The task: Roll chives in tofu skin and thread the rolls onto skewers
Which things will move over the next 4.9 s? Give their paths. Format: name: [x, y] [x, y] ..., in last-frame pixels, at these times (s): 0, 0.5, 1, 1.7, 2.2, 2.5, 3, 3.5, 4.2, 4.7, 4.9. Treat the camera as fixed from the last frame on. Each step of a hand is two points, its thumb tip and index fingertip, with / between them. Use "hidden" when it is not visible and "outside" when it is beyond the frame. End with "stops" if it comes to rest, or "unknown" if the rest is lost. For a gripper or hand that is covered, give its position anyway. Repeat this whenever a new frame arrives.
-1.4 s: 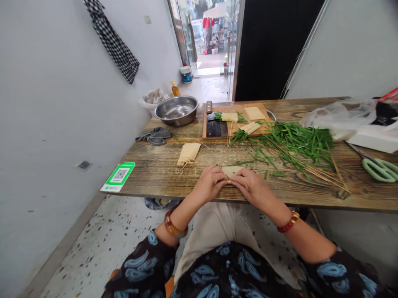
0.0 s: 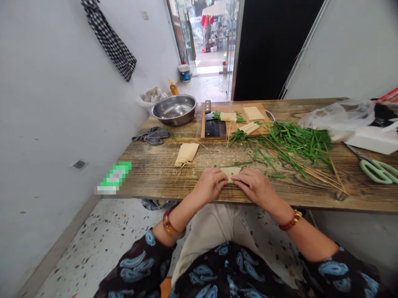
left hand: [227, 181]/[228, 183] [228, 180]/[228, 180] [229, 181]/[227, 183] [230, 179]/[228, 180] [229, 175]/[229, 176] [231, 177]/[228, 178] [230, 174]/[228, 176] [230, 171]/[228, 173] stops
right hand: [235, 182]/[232, 182] [235, 182]/[232, 181] [235, 182]/[233, 178] [235, 178]/[235, 179] [235, 175]/[236, 177] [237, 173]/[236, 176] [235, 175]/[234, 174] [235, 171]/[234, 174] [238, 166]/[234, 166] [235, 169]/[236, 171] [234, 169]/[236, 172]

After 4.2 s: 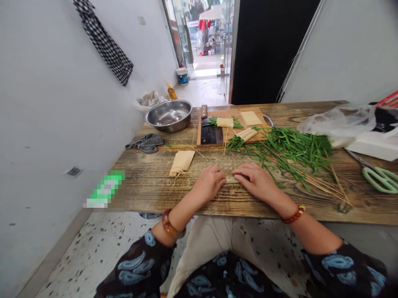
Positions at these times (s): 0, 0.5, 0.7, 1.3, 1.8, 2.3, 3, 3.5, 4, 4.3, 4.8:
tofu skin chive roll: [229, 178] [229, 179] [229, 180] [229, 180] [230, 181] [228, 183] [230, 161] [227, 150] [227, 151] [221, 145] [216, 142]
left hand: [227, 180]/[226, 182] [228, 180]/[225, 182] [228, 181]/[226, 182] [227, 183]/[225, 187] [227, 184]/[226, 188] [228, 183]/[227, 184] [235, 163]/[236, 164] [229, 153]/[231, 148] [230, 152]/[229, 152] [224, 147]/[222, 147] [218, 145]/[217, 144]
right hand: [236, 177]/[232, 176] [232, 179]/[234, 182] [232, 180]/[234, 182] [233, 183]/[234, 183] [233, 183]/[227, 174] [233, 183]/[229, 185] [238, 166]/[231, 164] [233, 150]/[230, 145] [235, 149]/[233, 148] [259, 134]/[257, 133] [259, 140]/[256, 139]

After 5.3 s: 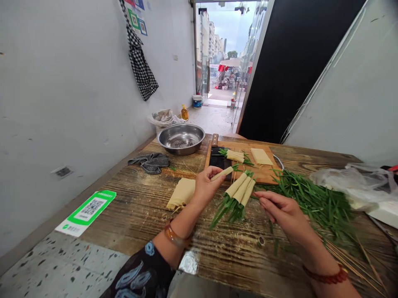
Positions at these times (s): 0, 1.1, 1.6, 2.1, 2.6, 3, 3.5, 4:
tofu skin chive roll: [223, 173] [231, 178] [233, 179] [234, 176] [234, 176] [234, 177] stops
left hand: [227, 176]/[224, 175] [234, 181]/[232, 179] [232, 181]/[232, 179] [233, 179]/[232, 176] [233, 179]/[232, 176] [234, 181]/[233, 177] stops
right hand: [263, 200]/[255, 195] [255, 203]/[247, 198] [255, 205]/[247, 197] [256, 203]/[247, 197] stops

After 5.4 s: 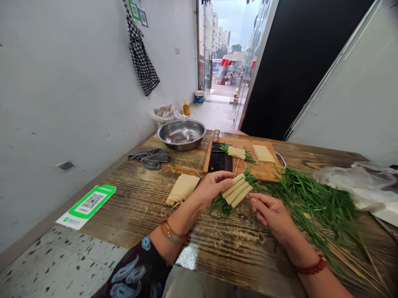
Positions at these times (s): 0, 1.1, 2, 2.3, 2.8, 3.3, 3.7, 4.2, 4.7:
tofu skin chive roll: [234, 180] [225, 165] [229, 172] [233, 170] [231, 171] stops
skewer of tofu skin chive rolls: [238, 192] [233, 172] [239, 176] [242, 175] [240, 175] stops
left hand: [237, 182]/[237, 178] [227, 171]/[230, 170] [227, 183]/[232, 174] [236, 183]/[239, 173] [236, 184]/[237, 173] [236, 184]/[237, 173] [234, 184]/[236, 172] [231, 181]/[233, 171] [235, 184]/[234, 170]
right hand: [251, 199]/[243, 195] [237, 180]/[234, 175] [231, 182]/[232, 173] stops

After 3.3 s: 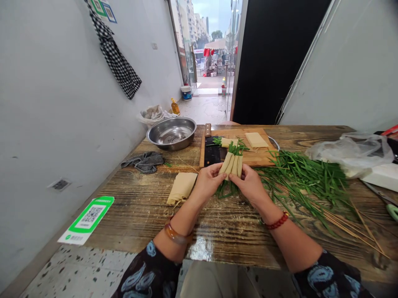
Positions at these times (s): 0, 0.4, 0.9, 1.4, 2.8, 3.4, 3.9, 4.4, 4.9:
tofu skin chive roll: [226, 163] [226, 163] [224, 162] [224, 162] [222, 160] [222, 160] [222, 162] [220, 163] [236, 188]
skewer of tofu skin chive rolls: [235, 166] [235, 165] [233, 166] [232, 166] [230, 165] [230, 165] [230, 165] [226, 167] [239, 194]
left hand: [232, 175]/[232, 163] [230, 175]/[231, 163] [227, 173]/[228, 162] [231, 174]/[229, 161] [228, 173]/[226, 160] [229, 173]/[227, 161] [231, 176]/[226, 161] [227, 177]/[226, 165] [237, 203]/[241, 191]
right hand: [230, 175]/[230, 166] [227, 174]/[229, 165] [227, 175]/[226, 165] [229, 173]/[227, 165] [228, 174]/[225, 167] [230, 173]/[228, 167] [229, 173]/[227, 168] [228, 176]/[228, 183] [241, 203]/[236, 183]

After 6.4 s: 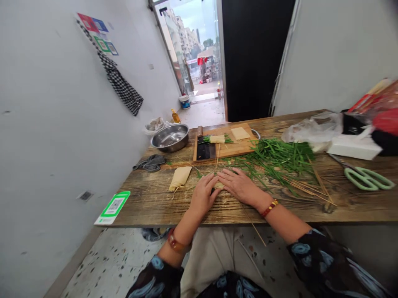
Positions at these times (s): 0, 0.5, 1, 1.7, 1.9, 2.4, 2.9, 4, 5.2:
tofu skin chive roll: [218, 181] [218, 181] [218, 181] [218, 181] [218, 181] [218, 181] [218, 181] [226, 192] [227, 191]
skewer of tofu skin chive rolls: [220, 185] [220, 185] [220, 185] [220, 185] [220, 185] [220, 185] [220, 185] [230, 200] [229, 199]
bare bamboo skewer: hidden hidden hidden hidden hidden [272, 163] hidden [265, 228] [247, 239]
left hand: [220, 189]/[220, 179] [219, 186]/[220, 182] [218, 187]/[218, 186] [217, 190]/[217, 190] [217, 191]/[217, 190] [217, 190]/[217, 189] [218, 190]/[218, 189] [224, 206]/[223, 198] [224, 207]/[223, 198]
right hand: [224, 187]/[215, 179] [236, 175]/[230, 165] [305, 183]/[299, 181] [293, 180]/[297, 184] [289, 182]/[292, 185] [294, 174]/[291, 171] unknown

